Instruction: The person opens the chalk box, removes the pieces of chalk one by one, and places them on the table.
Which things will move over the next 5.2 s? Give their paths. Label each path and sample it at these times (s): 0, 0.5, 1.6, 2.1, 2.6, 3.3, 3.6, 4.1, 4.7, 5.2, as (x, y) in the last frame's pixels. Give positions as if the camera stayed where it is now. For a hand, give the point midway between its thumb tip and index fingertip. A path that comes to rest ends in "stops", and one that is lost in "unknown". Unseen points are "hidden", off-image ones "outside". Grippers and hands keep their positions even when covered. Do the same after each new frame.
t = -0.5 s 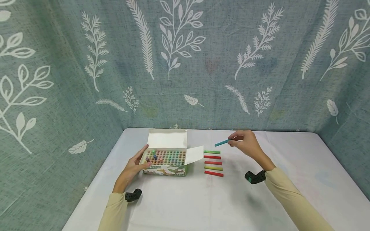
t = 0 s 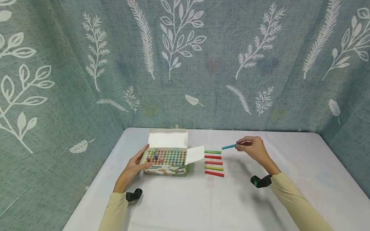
teal chalk stick: (230, 147) (232, 149) (235, 152) stops
right hand: (229, 144) (233, 146) (235, 150) (234, 152) (234, 153) (227, 146) (220, 143) (207, 140) (192, 141) (180, 146)

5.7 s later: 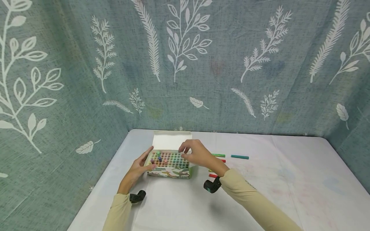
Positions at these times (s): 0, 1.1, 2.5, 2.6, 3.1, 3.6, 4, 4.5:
pink chalk stick: (165, 162) (165, 162) (165, 161) (165, 161) (168, 157) (174, 152) (182, 150) (194, 148)
right hand: (173, 154) (157, 162) (159, 162) (159, 160) (161, 152) (168, 148) (178, 145) (191, 144)

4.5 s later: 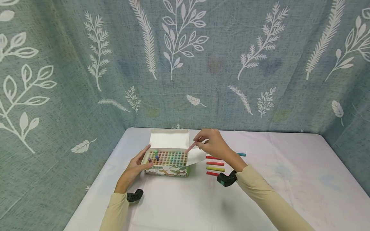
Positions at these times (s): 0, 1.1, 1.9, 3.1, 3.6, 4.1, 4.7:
pink chalk stick: (191, 146) (220, 149) (232, 153) (239, 160) stops
right hand: (188, 142) (220, 146) (231, 150) (238, 158) (239, 159) (236, 157) (219, 154)

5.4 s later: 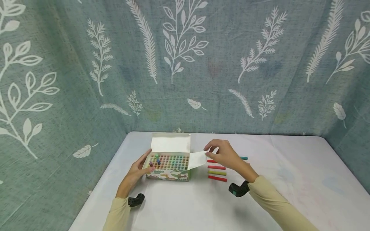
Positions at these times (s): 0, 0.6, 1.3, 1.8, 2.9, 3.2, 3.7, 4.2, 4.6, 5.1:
dark blue chalk stick: (159, 162) (159, 162) (159, 162) (159, 162) (157, 159) (158, 156) (165, 154) (176, 152) (186, 150) (198, 150)
right hand: (198, 152) (179, 154) (159, 156) (150, 162) (148, 156) (149, 150) (159, 148) (173, 146) (184, 144) (197, 144)

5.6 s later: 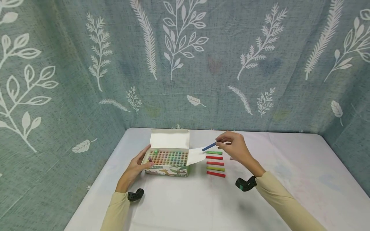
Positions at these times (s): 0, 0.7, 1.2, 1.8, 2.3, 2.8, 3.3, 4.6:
dark blue chalk stick: (209, 146) (225, 151) (231, 155) (236, 160) (239, 163) (240, 165) stops
right hand: (209, 142) (224, 147) (231, 152) (236, 157) (238, 162) (240, 165) (240, 162) (191, 146)

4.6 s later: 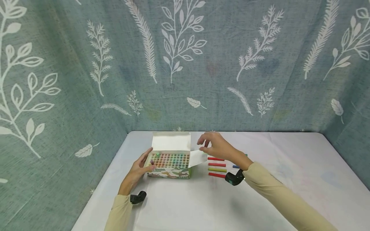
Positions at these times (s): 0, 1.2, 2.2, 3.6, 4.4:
mint green chalk stick: (158, 155) (158, 155) (157, 156) (158, 151) (164, 147)
right hand: (192, 148) (162, 148) (150, 157) (148, 146) (158, 144)

